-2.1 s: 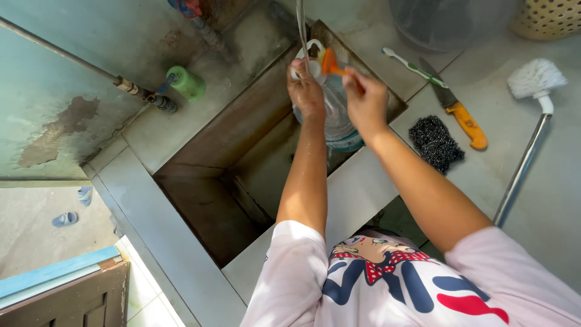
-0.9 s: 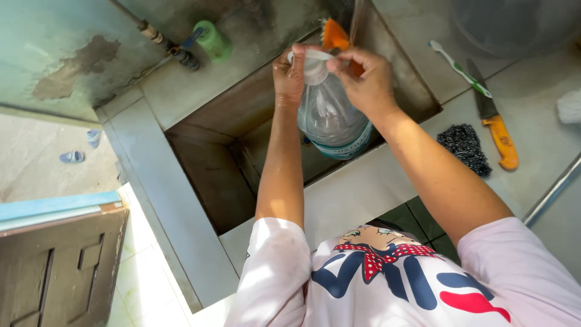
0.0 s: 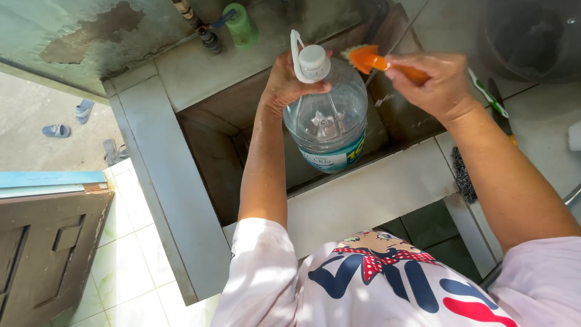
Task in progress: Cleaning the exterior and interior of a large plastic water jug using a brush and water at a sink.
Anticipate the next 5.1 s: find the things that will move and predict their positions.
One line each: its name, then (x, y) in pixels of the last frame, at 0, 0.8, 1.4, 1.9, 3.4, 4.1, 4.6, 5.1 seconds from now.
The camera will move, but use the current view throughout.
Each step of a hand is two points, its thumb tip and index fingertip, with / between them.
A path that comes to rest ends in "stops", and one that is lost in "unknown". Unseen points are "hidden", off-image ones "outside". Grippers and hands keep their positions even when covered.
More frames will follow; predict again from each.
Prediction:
large clear plastic water jug: (326, 114) (324, 116) (339, 104) (353, 113) (353, 119) (355, 113) (358, 130) (355, 134)
orange scrub brush: (383, 64) (390, 50) (346, 83) (380, 93) (381, 70) (407, 78) (380, 99) (369, 109)
white jug cap: (313, 59) (318, 73) (314, 65) (328, 70) (340, 60) (350, 89) (358, 114) (359, 117)
left hand: (328, 90)/(320, 57) (330, 110)/(327, 66) (343, 78)/(316, 54) (354, 86)/(328, 59) (344, 86)/(337, 45) (357, 106)/(353, 75) (366, 125)/(361, 104) (365, 126)/(359, 103)
right hand: (380, 78)/(382, 69) (394, 62)/(395, 51) (350, 98)/(355, 87) (384, 104)/(388, 92) (380, 82)/(383, 73) (414, 83)/(415, 76) (379, 103)/(382, 99) (370, 115)/(373, 110)

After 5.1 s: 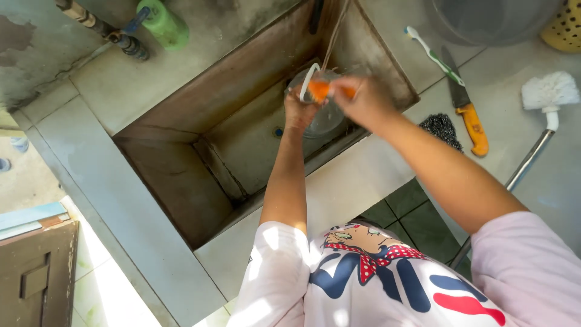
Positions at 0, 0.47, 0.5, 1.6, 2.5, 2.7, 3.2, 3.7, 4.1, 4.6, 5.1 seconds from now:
large clear plastic water jug: (320, 109) (322, 109) (321, 110) (320, 118) (325, 103) (324, 93) (317, 104) (300, 85) (248, 116) (254, 122) (254, 122)
orange scrub brush: (330, 90) (349, 70) (342, 74) (343, 68) (337, 74) (356, 106) (449, 16) (437, 20) stops
white jug cap: (321, 89) (322, 91) (322, 93) (321, 101) (310, 87) (298, 84) (309, 74) (316, 59) hidden hidden hidden
left hand: (329, 99)/(319, 74) (328, 106)/(315, 85) (328, 106)/(314, 85) (324, 118)/(314, 96) (318, 102)/(310, 77) (309, 98)/(299, 74) (316, 89)/(307, 65) (325, 92)/(286, 46) (317, 91)/(282, 54) (320, 89)/(288, 71) (321, 85)/(288, 71)
right hand: (332, 92)/(334, 85) (344, 77)/(346, 71) (345, 76)/(346, 71) (345, 65)/(347, 60) (343, 74)/(344, 72) (355, 105)/(357, 101) (433, 6)/outside (311, 73)/(308, 47) (302, 80)/(294, 54) (311, 69)/(302, 47) (306, 67)/(297, 44)

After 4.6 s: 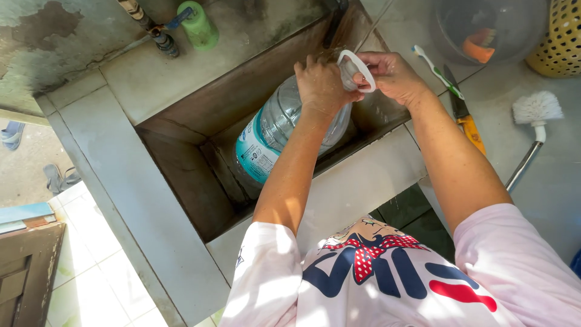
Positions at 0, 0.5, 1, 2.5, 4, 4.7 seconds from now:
large clear plastic water jug: (289, 123) (290, 122) (331, 114) (318, 128) (327, 123) (328, 113)
orange scrub brush: (478, 46) (478, 46) (478, 46) (366, 86) (372, 92) (355, 90)
white jug cap: hidden hidden (346, 59) hidden (303, 70) (306, 69)
left hand: (360, 101)/(331, 78) (362, 97)/(332, 79) (364, 84)/(343, 53) (331, 85)/(316, 79) (322, 70)/(309, 69) (304, 57)/(303, 52)
right hand: (356, 80)/(349, 58) (354, 77)/(347, 55) (379, 50)/(384, 28) (369, 89)/(376, 84) (376, 89)/(380, 86) (351, 85)/(355, 88)

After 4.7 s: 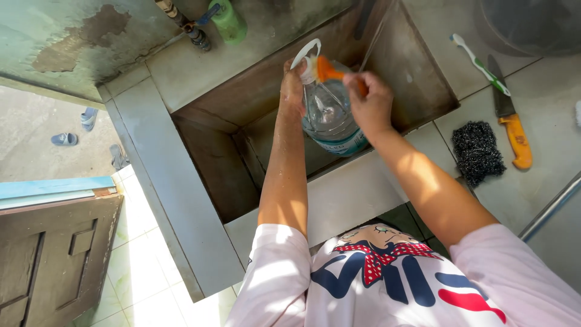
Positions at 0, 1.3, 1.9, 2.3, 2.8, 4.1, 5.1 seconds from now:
large clear plastic water jug: (330, 111) (352, 104) (348, 99) (334, 88) (318, 92) (349, 98) (348, 104)
orange scrub brush: (338, 76) (504, 41) stops
white jug cap: (307, 71) (356, 62) (341, 64) (344, 69) (350, 78) (397, 96) hidden
left hand: (303, 60)/(303, 56) (351, 57)/(351, 50) (355, 91)/(335, 53) (358, 86)/(340, 56) (355, 87)/(346, 64) (366, 95)/(356, 63) (357, 92)/(345, 65)
right hand: (345, 79)/(350, 83) (378, 73)/(375, 70) (342, 77)/(351, 59) (382, 89)/(373, 74) (349, 90)/(352, 70) (385, 96)/(389, 85) (370, 101)/(379, 87)

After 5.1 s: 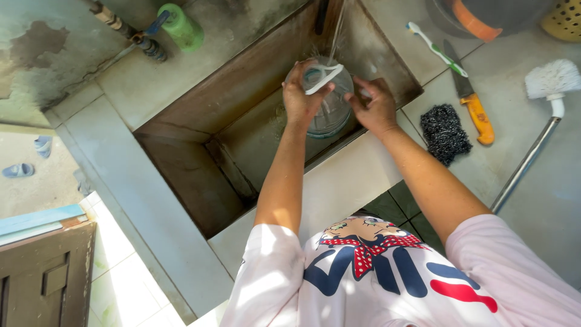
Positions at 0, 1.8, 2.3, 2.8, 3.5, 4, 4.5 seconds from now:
large clear plastic water jug: (325, 102) (262, 102) (276, 76) (361, 92) (357, 95) (359, 93) (291, 71)
left hand: (333, 89)/(316, 63) (247, 122)/(255, 108) (187, 107)/(185, 89) (359, 50)/(342, 28) (369, 57)/(349, 36) (371, 55)/(350, 33) (194, 102)/(178, 77)
right hand: (346, 96)/(353, 81) (193, 117)/(212, 96) (362, 53)/(373, 38) (376, 62)/(377, 51) (374, 67)/(374, 58) (375, 66)/(375, 55) (383, 54)/(392, 54)

